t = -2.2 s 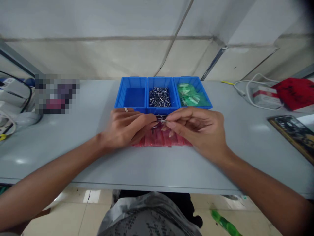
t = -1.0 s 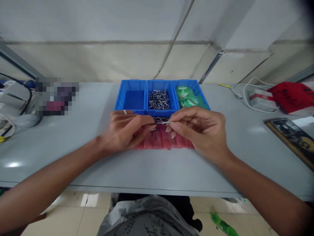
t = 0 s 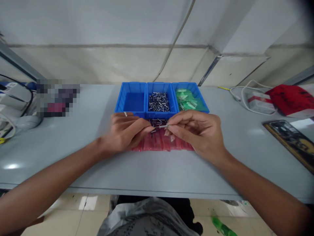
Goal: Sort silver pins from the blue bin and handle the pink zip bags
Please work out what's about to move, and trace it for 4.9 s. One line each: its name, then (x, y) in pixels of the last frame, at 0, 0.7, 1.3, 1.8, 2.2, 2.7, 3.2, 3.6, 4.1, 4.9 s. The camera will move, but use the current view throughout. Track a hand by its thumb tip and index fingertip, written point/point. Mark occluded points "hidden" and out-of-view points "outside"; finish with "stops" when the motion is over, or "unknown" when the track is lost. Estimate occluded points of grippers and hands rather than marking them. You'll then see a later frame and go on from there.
silver pin: hidden hidden hidden (165, 123) (161, 128) (164, 127) (164, 127) (165, 123) stops
left hand: (154, 128)/(147, 130) (151, 124)/(151, 123) (152, 124)/(153, 124) (156, 128)/(154, 122) (156, 129)/(156, 125) (156, 130)/(153, 127) (154, 130)/(152, 129) (153, 128)/(152, 126) (151, 127)/(152, 125) (152, 124)/(151, 121)
right hand: (170, 127)/(170, 124) (179, 108)/(176, 94) (167, 129)/(159, 129) (167, 123)/(166, 124) (164, 129)/(162, 129) (167, 127)/(167, 125) (168, 127)/(168, 125) (169, 126)/(169, 123) (170, 125)/(172, 122) (172, 122)/(174, 119)

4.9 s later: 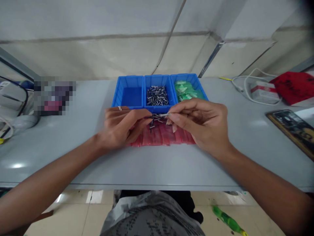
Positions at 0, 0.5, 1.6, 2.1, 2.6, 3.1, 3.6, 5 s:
small silver screw: (154, 117) (152, 118) (154, 118) (155, 120) (155, 121) (156, 123) (155, 123) (155, 120)
left hand: (150, 119)/(149, 116) (149, 120)/(146, 122) (152, 121)/(150, 119) (149, 118)/(151, 116) (151, 120)/(152, 116) (155, 126)/(153, 124) (155, 126)/(152, 121) (152, 123)/(151, 119)
right hand: (170, 116)/(172, 113) (170, 118)/(170, 114) (168, 115)/(168, 112) (166, 124)/(160, 124) (168, 120)/(153, 119) (163, 125)/(161, 123) (164, 125)/(163, 122) (167, 121)/(168, 116)

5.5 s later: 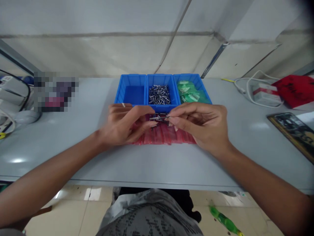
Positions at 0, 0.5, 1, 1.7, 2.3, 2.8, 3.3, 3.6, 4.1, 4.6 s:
left hand: (155, 121)/(153, 116) (157, 125)/(150, 119) (151, 122)/(140, 126) (146, 117)/(133, 129) (155, 120)/(159, 110) (154, 122)/(155, 119) (155, 121)/(154, 116) (157, 124)/(154, 119) stops
right hand: (170, 120)/(172, 115) (169, 120)/(172, 115) (169, 121)/(171, 115) (166, 122)/(156, 123) (165, 122)/(162, 115) (166, 121)/(163, 121) (168, 117)/(168, 114) (168, 120)/(168, 115) (167, 120)/(168, 118) (168, 118)/(169, 115)

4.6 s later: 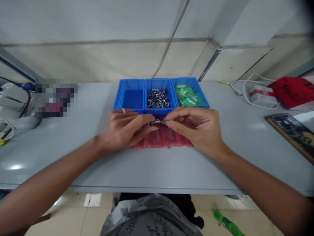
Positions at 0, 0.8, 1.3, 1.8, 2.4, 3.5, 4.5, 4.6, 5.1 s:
left hand: (154, 130)/(152, 124) (153, 128)/(151, 123) (151, 127)/(150, 124) (153, 130)/(149, 127) (150, 125)/(133, 136) (153, 128)/(155, 121) (154, 130)/(153, 124) (153, 130)/(153, 127) (153, 130)/(152, 127)
right hand: (165, 124)/(166, 121) (168, 125)/(168, 122) (167, 124)/(169, 122) (167, 125)/(169, 121) (176, 108)/(174, 96) (166, 124)/(158, 124) (164, 127)/(164, 126) stops

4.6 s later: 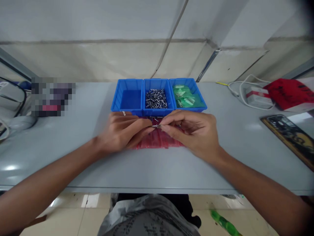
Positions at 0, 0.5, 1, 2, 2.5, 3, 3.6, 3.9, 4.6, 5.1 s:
small silver screw: (154, 127) (154, 126) (152, 125) (150, 124) (149, 126) (149, 126) hidden hidden hidden (154, 119)
left hand: (152, 129)/(152, 126) (151, 129)/(150, 126) (152, 128)/(149, 124) (152, 129)/(149, 124) (152, 131)/(148, 126) (150, 129)/(146, 127) (146, 123)/(132, 135) (147, 123)/(135, 135) (148, 123)/(136, 134) (149, 124)/(151, 118)
right hand: (164, 126)/(163, 125) (164, 126)/(164, 125) (165, 125)/(165, 123) (167, 125)/(167, 123) (166, 125)/(165, 123) (166, 125)/(166, 123) (179, 104)/(176, 88) (164, 126)/(155, 124) (167, 123)/(160, 122) (165, 122)/(160, 122)

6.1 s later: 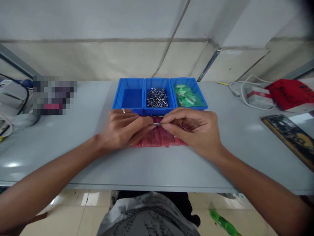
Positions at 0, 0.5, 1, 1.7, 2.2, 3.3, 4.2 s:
left hand: (152, 129)/(151, 124) (152, 129)/(148, 126) (152, 129)/(149, 127) (153, 131)/(148, 126) (150, 130)/(142, 132) (152, 126)/(152, 125) (152, 126)/(151, 124)
right hand: (163, 126)/(162, 125) (165, 125)/(165, 124) (164, 127)/(164, 126) (166, 126)/(168, 123) (166, 124)/(167, 122) (161, 128)/(151, 131) (163, 125)/(161, 123)

